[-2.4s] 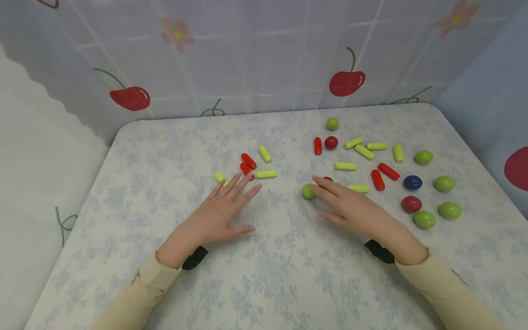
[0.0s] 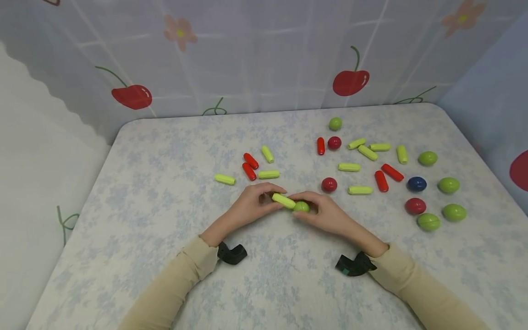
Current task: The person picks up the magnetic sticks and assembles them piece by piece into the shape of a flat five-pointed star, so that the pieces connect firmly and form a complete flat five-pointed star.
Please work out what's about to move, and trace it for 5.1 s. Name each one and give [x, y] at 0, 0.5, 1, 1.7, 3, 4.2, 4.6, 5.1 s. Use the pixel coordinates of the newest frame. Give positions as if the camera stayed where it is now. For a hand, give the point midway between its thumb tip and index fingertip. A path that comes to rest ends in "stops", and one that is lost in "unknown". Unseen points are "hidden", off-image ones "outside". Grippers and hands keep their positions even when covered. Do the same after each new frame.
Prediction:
yellow-green magnetic stick: [284, 201] [298, 201] [300, 203] [302, 200] [302, 209] [310, 209] stops
green magnetic ball: [301, 208] [313, 210] [317, 213] [314, 220] [312, 228] [318, 226] stops
red magnetic ball: [329, 185] [329, 185] [329, 186] [287, 180] [294, 190] [301, 188] stops
yellow-green magnetic stick: [269, 174] [269, 174] [269, 174] [269, 174] [269, 174] [270, 180] [277, 182] [279, 180]
red magnetic stick: [248, 171] [248, 171] [248, 171] [248, 171] [248, 171] hidden hidden [264, 180]
left hand: [286, 200] [297, 179] [336, 189] [292, 179] [295, 188] [279, 181] [284, 183] [285, 181]
right hand: [292, 207] [294, 206] [299, 207] [298, 200] [296, 194] [301, 190] stops

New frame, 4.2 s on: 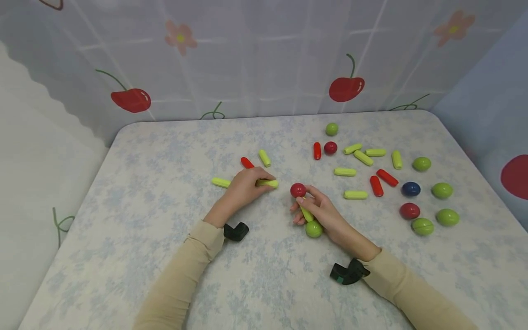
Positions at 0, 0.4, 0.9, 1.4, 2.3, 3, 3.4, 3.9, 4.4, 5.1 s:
yellow-green magnetic stick: [267, 183] [274, 185] [276, 183] [279, 187] [289, 189] [285, 193] [286, 191] [284, 193] [284, 194] [281, 196]
red magnetic stick: hidden hidden [261, 183] [246, 180] stops
left hand: [276, 185] [281, 186] [282, 184] [287, 189] [293, 192] [289, 196] [289, 193] [285, 193] [284, 194] [288, 198]
right hand: [298, 193] [298, 193] [298, 191] [297, 192] [300, 194] [370, 204] [409, 213] [400, 210] stops

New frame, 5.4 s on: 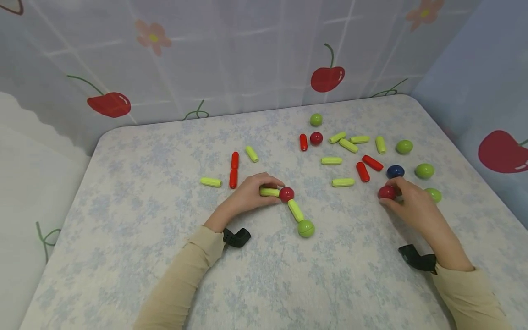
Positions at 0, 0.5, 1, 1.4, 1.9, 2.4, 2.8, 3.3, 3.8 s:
yellow-green magnetic stick: [295, 210] [301, 211] [301, 210] [299, 195] [298, 194] stops
green magnetic ball: [306, 228] [312, 229] [313, 228] [317, 203] [316, 199] [315, 198] stops
red magnetic ball: [286, 194] [291, 195] [291, 195] [282, 187] [281, 187] [281, 183] [281, 181] stops
red magnetic ball: [387, 193] [386, 193] [388, 192] [388, 192] [388, 192] [386, 192] [376, 204] [351, 220] [345, 227]
yellow-green magnetic stick: [343, 182] [343, 182] [342, 183] [339, 203] [335, 205] [334, 207] [333, 208] [332, 209] [327, 213]
left hand: [284, 194] [299, 199] [298, 198] [290, 190] [289, 190] [288, 184] [288, 182] stops
right hand: [386, 194] [384, 191] [346, 186] [342, 206] [338, 209] [375, 193] [373, 207] [351, 223] [342, 227]

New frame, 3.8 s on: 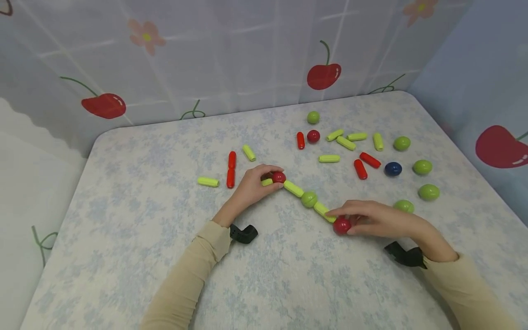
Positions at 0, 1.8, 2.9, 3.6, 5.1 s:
yellow-green magnetic stick: [294, 189] [294, 195] [298, 194] [302, 197] [312, 202]
green magnetic ball: [309, 199] [306, 211] [309, 212] [311, 213] [318, 217]
red magnetic ball: [279, 178] [288, 182] [288, 182] [292, 181] [304, 180]
yellow-green magnetic stick: [266, 182] [270, 184] [270, 184] [275, 183] [288, 180]
red magnetic ball: [342, 225] [289, 248] stops
yellow-green magnetic stick: [324, 212] [298, 229] [301, 230] stops
red magnetic ball: [313, 137] [313, 137] [253, 181] [254, 183] [270, 179]
left hand: [285, 178] [312, 137] [260, 181] [259, 183] [258, 165]
right hand: [339, 225] [300, 212] [303, 208] [292, 182] [291, 183]

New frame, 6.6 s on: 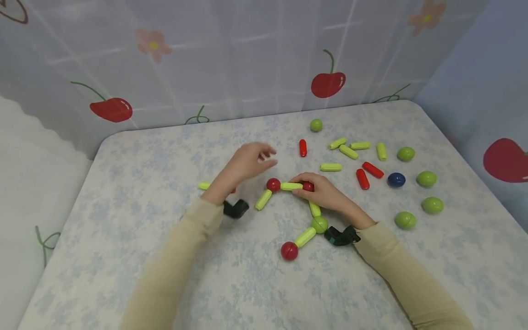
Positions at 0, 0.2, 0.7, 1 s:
left hand: [286, 150] [307, 125] [324, 131] [323, 129]

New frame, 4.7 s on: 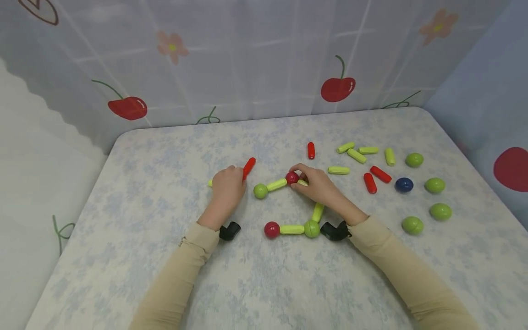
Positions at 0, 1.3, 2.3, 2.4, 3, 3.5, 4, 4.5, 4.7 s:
yellow-green magnetic stick: [318, 213] [317, 212] [317, 212] [317, 212] [306, 213] stops
green magnetic ball: [312, 229] [309, 228] [309, 228] [309, 228] [299, 230] [300, 235] stops
yellow-green magnetic stick: [303, 182] hidden [303, 184] [302, 184] [297, 188] [295, 192] stops
red magnetic ball: [271, 230] [271, 230] [271, 230] [271, 230] [260, 233] [260, 240] stops
yellow-green magnetic stick: [292, 229] [292, 229] [292, 229] [292, 229] [280, 231] [281, 237] stops
red magnetic ball: [292, 178] hidden [290, 179] [290, 179] [281, 180] [279, 184] stops
yellow-green magnetic stick: [277, 184] [277, 183] [276, 186] [274, 187] [267, 188] [265, 193] stops
green magnetic ball: [260, 191] [261, 189] [259, 193] [259, 194] [251, 197] [250, 203] stops
red magnetic stick: [243, 176] [261, 211] [264, 210] [264, 211] [256, 214] [255, 221] stops
yellow-green magnetic stick: [338, 170] [338, 170] [338, 170] [338, 170] [338, 170] [338, 170] [314, 177] [295, 179] [295, 179]
left hand: [244, 181] [264, 205] [265, 195] [265, 195] [257, 198] [255, 204] stops

